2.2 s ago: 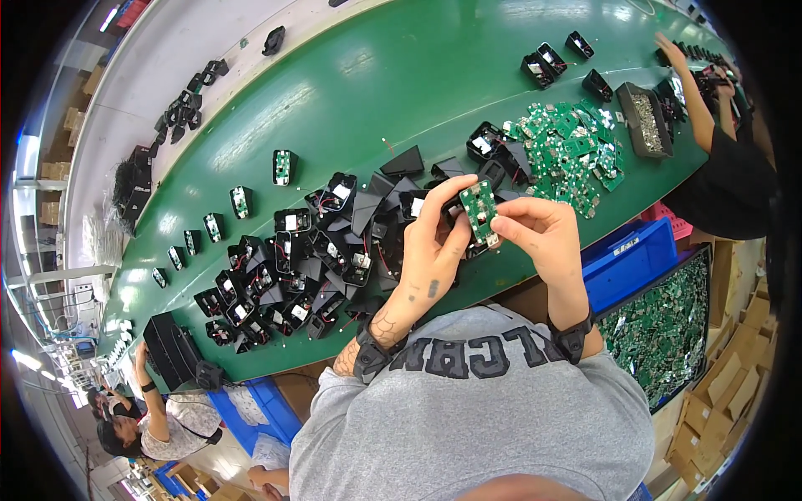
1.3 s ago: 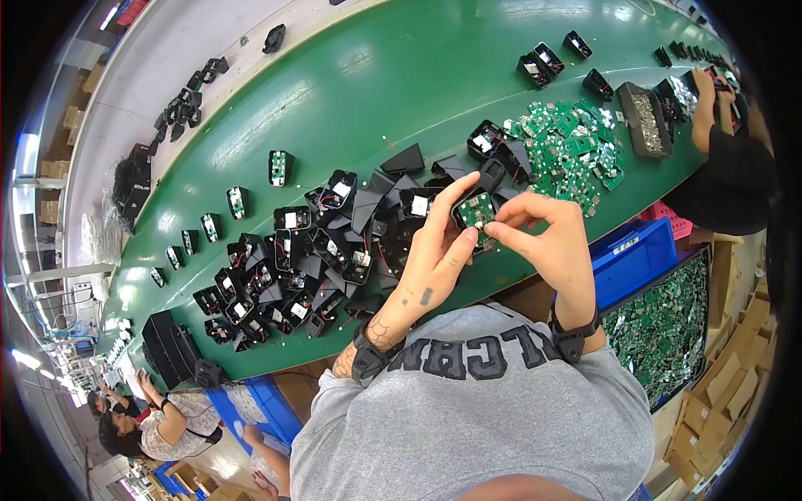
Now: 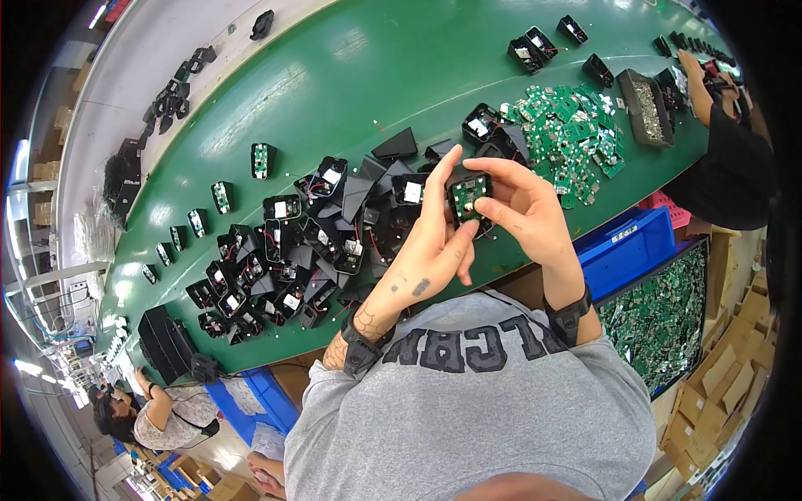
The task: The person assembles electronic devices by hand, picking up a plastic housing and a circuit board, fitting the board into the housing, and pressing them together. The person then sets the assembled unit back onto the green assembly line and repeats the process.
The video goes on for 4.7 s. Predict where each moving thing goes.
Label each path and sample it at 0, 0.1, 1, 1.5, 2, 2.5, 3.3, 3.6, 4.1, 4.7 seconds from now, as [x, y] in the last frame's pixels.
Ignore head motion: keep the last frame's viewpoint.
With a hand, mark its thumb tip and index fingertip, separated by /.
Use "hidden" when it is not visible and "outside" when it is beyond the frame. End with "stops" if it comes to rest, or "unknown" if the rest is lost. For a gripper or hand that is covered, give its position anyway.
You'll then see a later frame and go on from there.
black plastic housing: [470, 200] [470, 198] [332, 108] [340, 110] stops
green circuit board: [470, 200] [470, 198] [331, 106] [339, 108] stops
black plastic housing: [481, 123] [481, 123] [481, 123] [481, 123] [481, 123] [499, 127] [494, 218] [490, 221] [491, 220] [485, 208]
green circuit board: hidden hidden hidden [553, 142] [549, 180] [577, 183] [538, 229] [540, 227] [523, 220] [494, 210]
left hand: [472, 230]/[449, 152] [470, 228]/[450, 153] [330, 115]/[313, 95] [532, 146]/[541, 134] [520, 176]/[532, 161] [508, 141]/[492, 111] [494, 245]/[493, 179] [484, 231]/[491, 180] [492, 227]/[493, 178] [496, 214]/[488, 168]
right hand: [479, 206]/[470, 163] [479, 205]/[471, 163] [541, 115]/[548, 96] [558, 144]/[552, 123] [563, 175]/[556, 157] [592, 178]/[591, 164] [543, 210]/[539, 190] [546, 209]/[533, 186] [528, 205]/[515, 185] [511, 217]/[503, 197]

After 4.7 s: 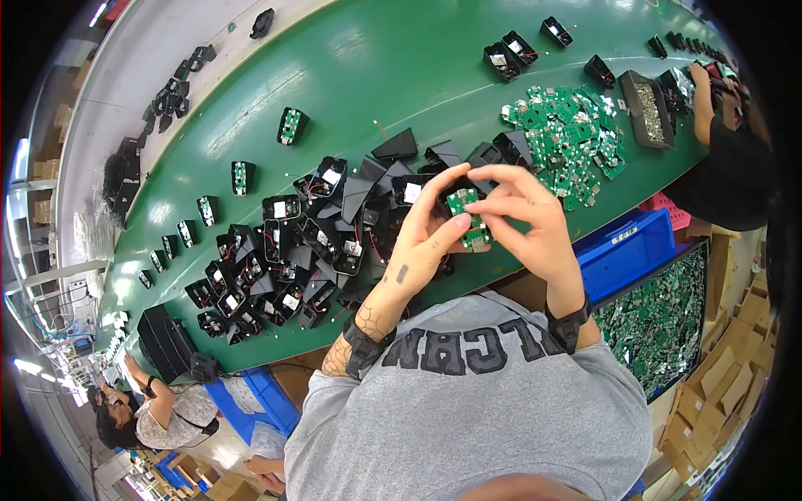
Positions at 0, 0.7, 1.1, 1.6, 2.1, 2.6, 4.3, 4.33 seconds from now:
black plastic housing: [461, 213] [452, 198] [448, 199] [449, 205] [453, 209] [444, 215] [454, 205] [454, 205]
green circuit board: [469, 217] [460, 200] [460, 203] [457, 208] [462, 212] hidden [460, 211] [460, 210]
left hand: [470, 221]/[464, 172] [466, 210]/[445, 160] [462, 206]/[449, 166] [458, 216]/[451, 179] [462, 224]/[459, 185] [458, 228]/[464, 191] [455, 220]/[458, 160] [455, 220]/[458, 160]
right hand: [487, 224]/[478, 204] [474, 224]/[474, 212] [486, 209]/[479, 204] [471, 220]/[475, 210] [472, 227]/[477, 214] [468, 224]/[469, 213] [479, 220]/[480, 212] [479, 219]/[481, 211]

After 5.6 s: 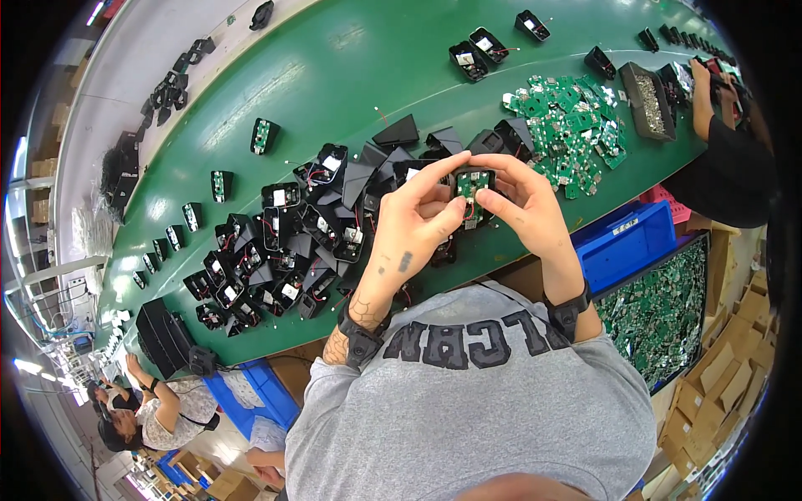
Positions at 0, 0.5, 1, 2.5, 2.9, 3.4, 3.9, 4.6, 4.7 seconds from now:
black plastic housing: [472, 194] [446, 166] hidden [375, 143] stops
green circuit board: [472, 195] [446, 166] hidden [374, 143] stops
black plastic housing: [467, 61] [467, 61] [467, 61] [491, 248] [502, 256] [492, 252] [497, 251] stops
green circuit board: hidden hidden hidden [545, 274] [527, 272] [515, 274] [509, 257] stops
left hand: [459, 204]/[459, 155] [430, 168]/[430, 132] [374, 65]/[365, 53] [513, 256]/[501, 219] [519, 260]/[511, 225] [507, 258]/[497, 221] [516, 272]/[502, 219] [512, 269]/[501, 225] [511, 268]/[498, 223]
right hand: [479, 196]/[473, 160] [492, 163]/[490, 132] [573, 152]/[580, 142] [558, 259]/[556, 242] [536, 255]/[534, 239] [526, 262]/[528, 246] [525, 267]/[527, 252] [515, 278]/[512, 272] [511, 284]/[513, 272]

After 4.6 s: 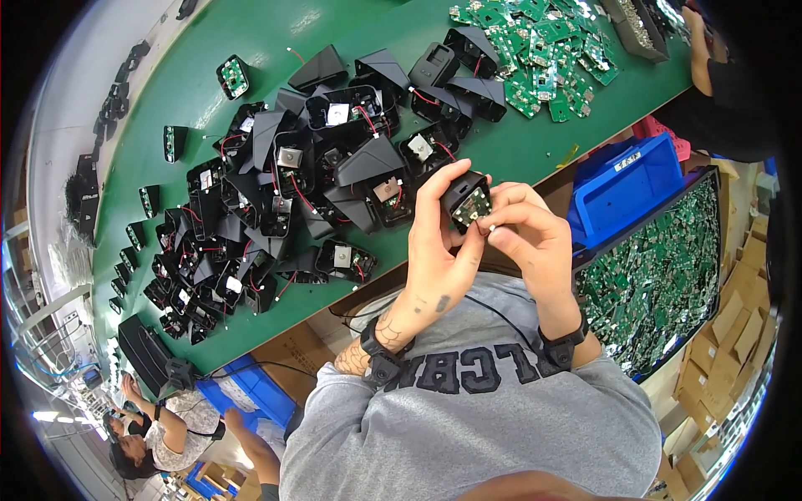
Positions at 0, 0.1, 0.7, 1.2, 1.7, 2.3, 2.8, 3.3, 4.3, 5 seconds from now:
black plastic housing: [465, 200] [462, 200] [464, 198] [467, 203] [472, 207] [474, 218] [469, 221] [478, 204] [479, 215] [488, 218]
green circuit board: [472, 208] [470, 208] [474, 206] hidden hidden hidden hidden [498, 209] [497, 222] [490, 220]
left hand: [484, 224]/[457, 164] [482, 222]/[453, 163] [475, 219]/[450, 161] [472, 222]/[466, 169] [478, 221]/[482, 177] [478, 224]/[482, 194] [483, 230]/[474, 195] [489, 223]/[461, 162] [480, 231]/[476, 159] [494, 243]/[471, 164]
right hand: [489, 234]/[484, 227] [485, 243]/[485, 227] [489, 235]/[484, 218] [490, 232]/[491, 222] [487, 230]/[484, 226] [488, 230]/[485, 225] [488, 235]/[485, 226] [495, 225]/[500, 203] [509, 217]/[518, 187] [495, 222]/[484, 175]

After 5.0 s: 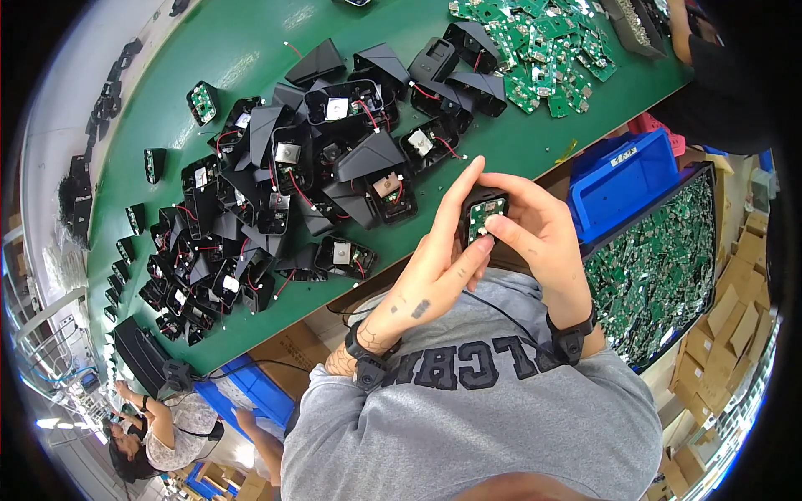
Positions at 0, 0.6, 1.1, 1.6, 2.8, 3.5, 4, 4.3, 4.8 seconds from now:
black plastic housing: [484, 218] [492, 215] [491, 208] [237, 24] hidden [209, 75] stops
green circuit board: [486, 219] [496, 215] [492, 214] [238, 24] hidden [212, 74] stops
black plastic housing: hidden outside outside outside outside [412, 193] [440, 198] [444, 200] [450, 200]
green circuit board: hidden hidden hidden hidden hidden [546, 123] [503, 194] [502, 200] [481, 205]
left hand: [490, 243]/[467, 163] [497, 245]/[461, 156] [487, 238]/[468, 162] [250, 50]/[224, 20] outside [406, 201]/[382, 145] [436, 207]/[405, 149] [446, 210]/[420, 152] [455, 213]/[431, 154]
right hand: [492, 222]/[480, 174] [501, 212]/[496, 173] [497, 213]/[502, 177] [708, 240]/[701, 218] unknown

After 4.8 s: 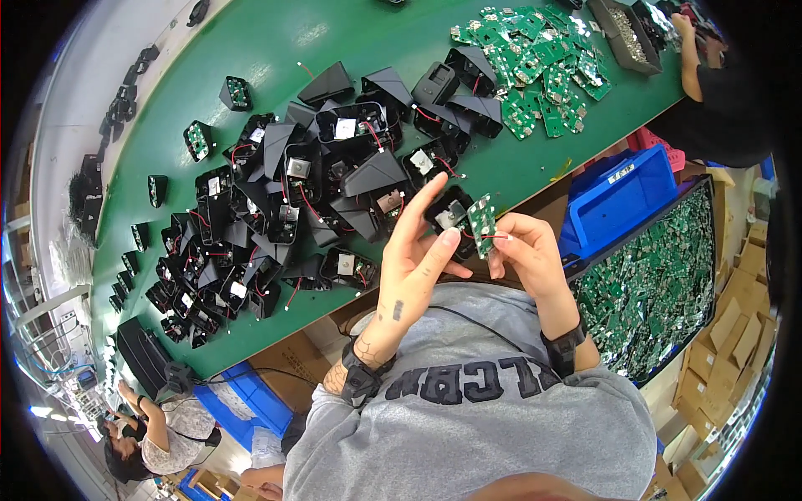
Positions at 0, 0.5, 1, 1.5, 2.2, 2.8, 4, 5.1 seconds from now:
black plastic housing: [454, 220] [453, 219] [447, 221] [471, 239] [466, 238] [436, 213] [451, 215] [470, 236]
green circuit board: [482, 225] [463, 225] [467, 226] hidden hidden [458, 226] [462, 223] [475, 244]
left hand: [457, 233]/[435, 176] [460, 225]/[432, 180] [457, 234]/[433, 182] [449, 256]/[465, 210] [451, 257]/[468, 206] [442, 229]/[417, 174] [445, 229]/[444, 181] [462, 258]/[437, 177]
right hand: [498, 236]/[493, 243] [488, 243]/[493, 231] [473, 247]/[479, 240] [469, 253]/[476, 247] [472, 253]/[473, 244] [474, 234]/[479, 210] [475, 236]/[480, 223] [477, 236]/[467, 195]

